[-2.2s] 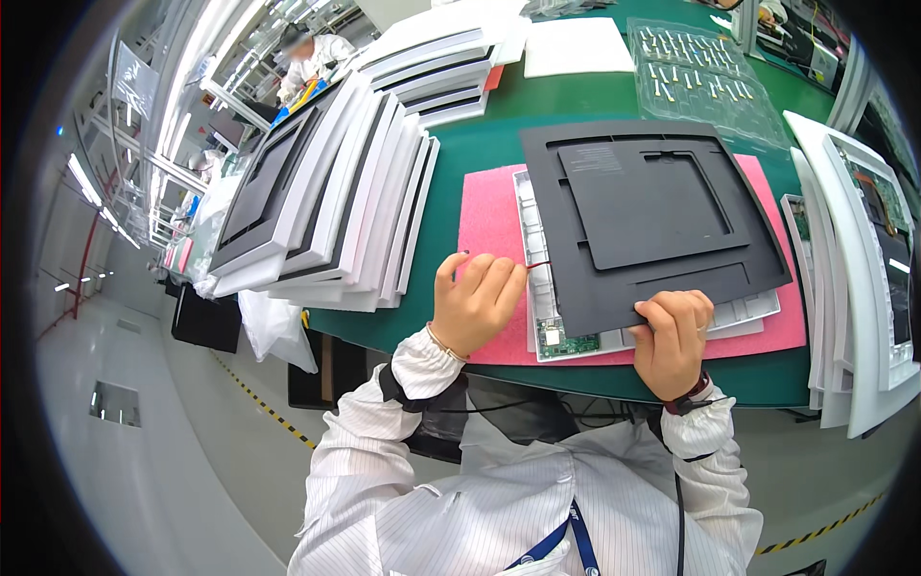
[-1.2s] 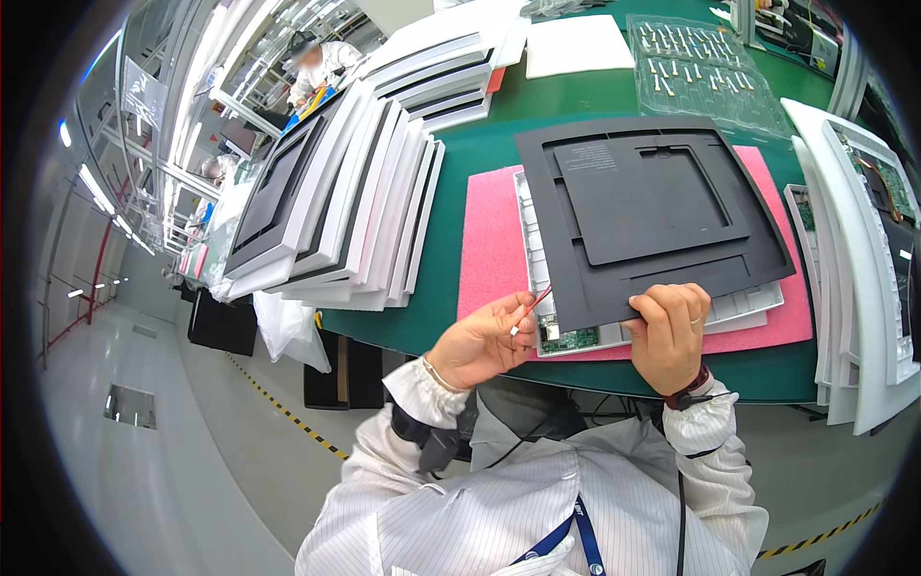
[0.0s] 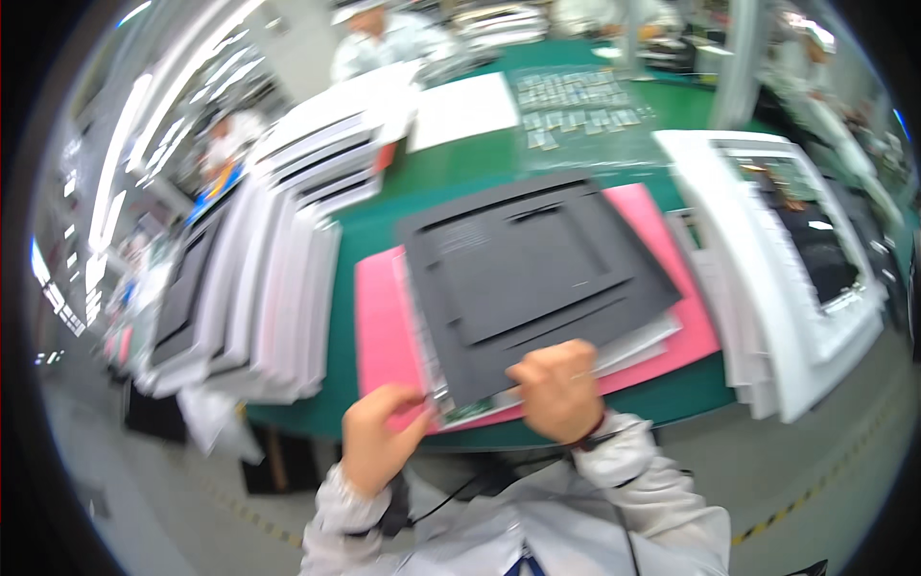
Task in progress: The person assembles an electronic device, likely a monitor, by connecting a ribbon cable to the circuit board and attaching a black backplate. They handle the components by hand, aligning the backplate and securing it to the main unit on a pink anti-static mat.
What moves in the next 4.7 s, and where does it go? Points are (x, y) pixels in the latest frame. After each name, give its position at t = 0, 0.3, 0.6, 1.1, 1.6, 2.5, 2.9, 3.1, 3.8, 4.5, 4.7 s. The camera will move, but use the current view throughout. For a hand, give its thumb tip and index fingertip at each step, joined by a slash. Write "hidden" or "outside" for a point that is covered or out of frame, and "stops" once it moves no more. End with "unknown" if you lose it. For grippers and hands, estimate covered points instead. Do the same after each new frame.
black plastic backplate: (528, 276) (536, 280) (539, 274) (517, 290) (510, 293) (511, 290) (510, 288) stops
red and black cable: (432, 396) (423, 387) (423, 381) (442, 383) (449, 385) (443, 346) (451, 344) stops
left hand: (427, 411)/(418, 396) (414, 404)/(412, 396) (411, 398)/(409, 391) (437, 410)/(434, 398) (442, 411)/(451, 392) (433, 373)/(434, 366) (446, 371)/(447, 362) (443, 375)/(447, 362) (430, 364)/(430, 358) (439, 376)/(448, 370) (440, 377)/(445, 370)
right hand: (514, 388)/(517, 367) (506, 389)/(512, 370) (508, 387)/(514, 366) (527, 380)/(529, 363) (520, 377)/(532, 357) (523, 376)/(535, 356) (537, 375)/(542, 359) (539, 378)/(545, 359) (537, 380)/(546, 358) stops

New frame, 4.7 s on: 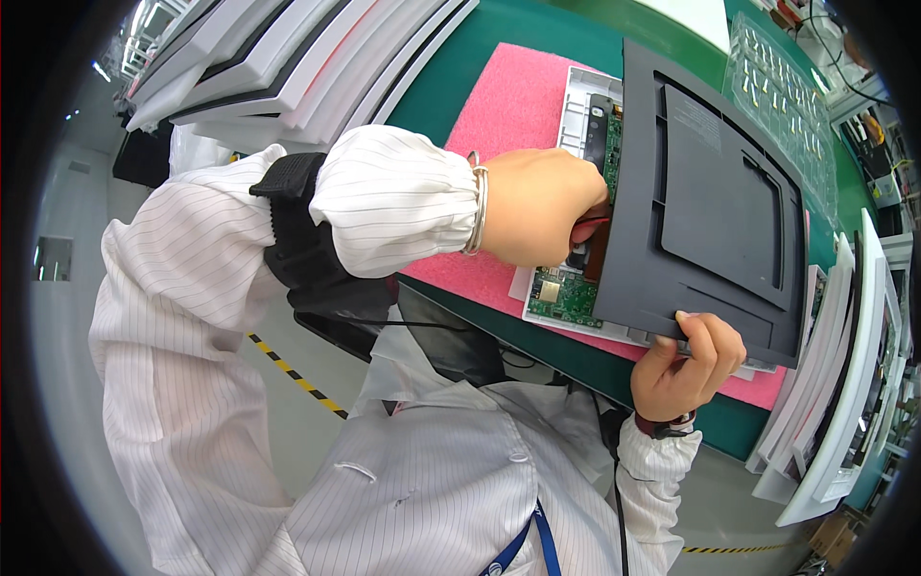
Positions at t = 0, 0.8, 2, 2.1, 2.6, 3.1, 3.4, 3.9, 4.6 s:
red and black cable: (593, 220) (592, 207) (564, 217) (562, 220) (565, 225) (568, 234) (566, 242) (564, 259) (573, 254)
left hand: (546, 241)/(559, 236) (547, 236)/(554, 218) (531, 234)/(542, 220) (530, 236)/(543, 225) (537, 246)/(553, 229) (535, 265)/(552, 239) (534, 272)/(557, 240) (533, 314)/(535, 288) (531, 316)/(541, 291)
right hand: (665, 329)/(684, 310) (656, 313)/(679, 300) (647, 300)/(673, 293) unknown

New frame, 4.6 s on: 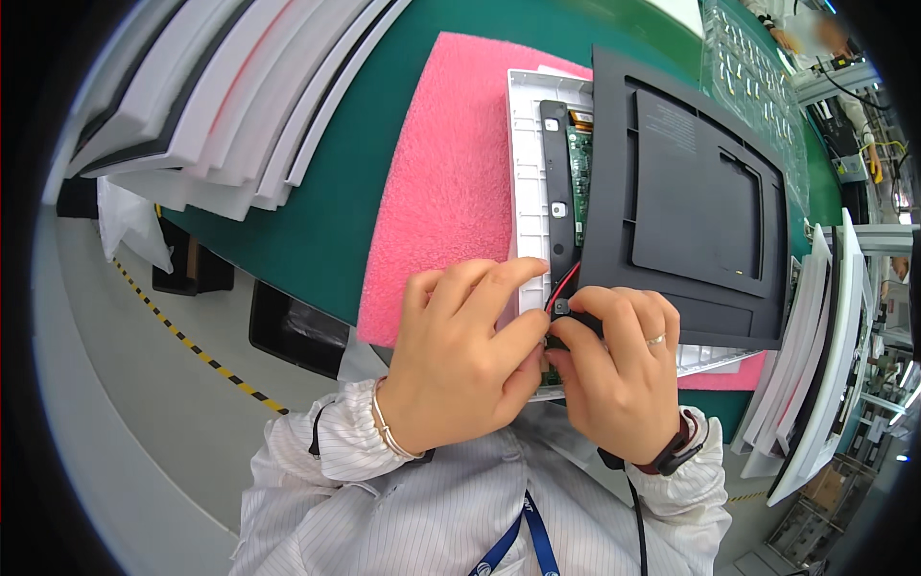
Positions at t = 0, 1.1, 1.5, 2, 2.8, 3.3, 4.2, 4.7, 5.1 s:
left hand: (516, 354)/(527, 328) (507, 357)/(525, 336) (514, 345)/(523, 328) (508, 322)/(506, 300) (532, 299)/(520, 297) (514, 355)/(516, 332) (513, 358)/(527, 328) stops
right hand: (563, 356)/(572, 324) (557, 364)/(557, 333) (550, 359)/(555, 335) (537, 342)/(544, 320) (549, 344)/(550, 329) (564, 346)/(564, 327) (557, 367)/(563, 333) stops

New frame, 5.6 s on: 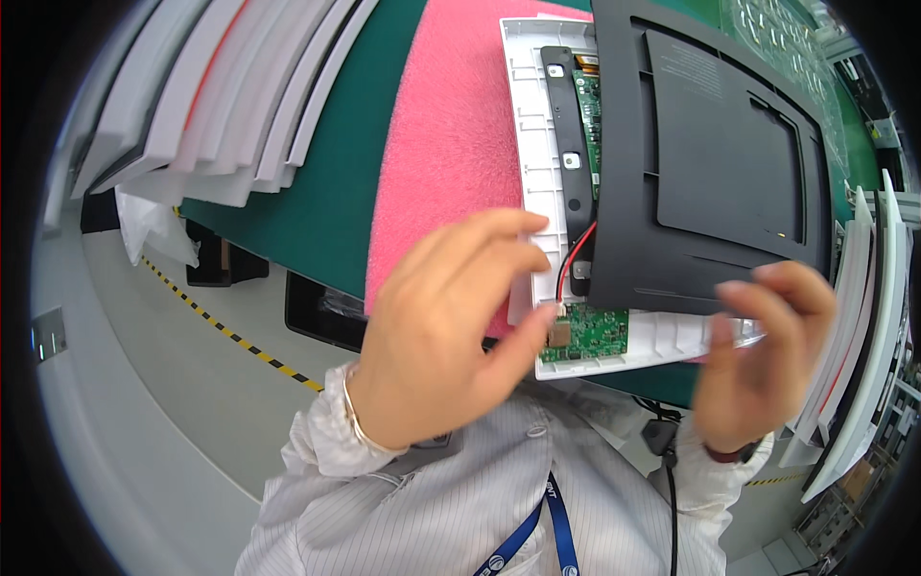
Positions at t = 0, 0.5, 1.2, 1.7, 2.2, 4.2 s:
black plastic backplate: (712, 161) (711, 162) (704, 168) (652, 178) (673, 180) (679, 174)
left hand: (529, 309)/(532, 271) (586, 125)/(559, 124) (586, 113)/(525, 171) (485, 178)/(442, 235) (523, 154)/(479, 206) (540, 147)/(508, 172)
right hand: (709, 318)/(729, 286) (824, 256)/(832, 247) (815, 267)/(824, 252) (793, 277)/(797, 260) (800, 279)/(802, 265) (798, 262)/(806, 246)

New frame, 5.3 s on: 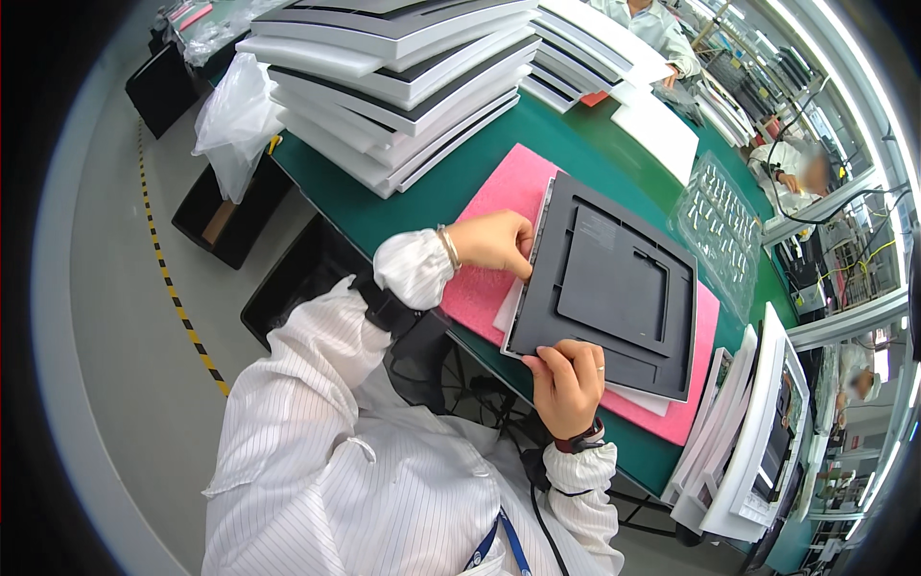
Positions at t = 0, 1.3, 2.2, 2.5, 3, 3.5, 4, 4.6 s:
black plastic backplate: (610, 285) (598, 298) (627, 308) stops
white monitor housing with circuit boards: (518, 302) (557, 374) (607, 381) stops
left hand: (526, 277)/(522, 262) outside outside outside/(519, 573) outside outside outside outside
right hand: (527, 357)/(544, 348) (680, 376)/(691, 367) (735, 469)/(743, 440) unknown

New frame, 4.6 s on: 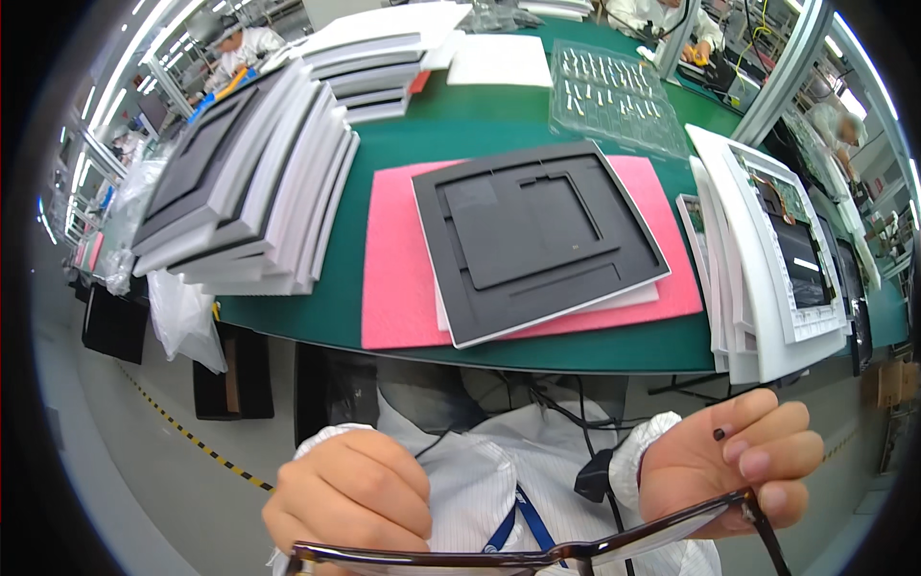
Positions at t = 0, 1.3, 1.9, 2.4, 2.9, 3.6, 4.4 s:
black plastic backplate: (534, 238) (534, 238) (534, 238) (534, 238) (522, 238) (519, 233) (511, 275)
white monitor housing with circuit boards: (561, 314) (561, 314) (561, 314) (561, 314) (533, 329) (513, 335) (480, 429)
left hand: outside outside outside (350, 468)/(371, 452) (428, 289)/(402, 251) (406, 232)/(438, 232) (343, 229)/(402, 231)

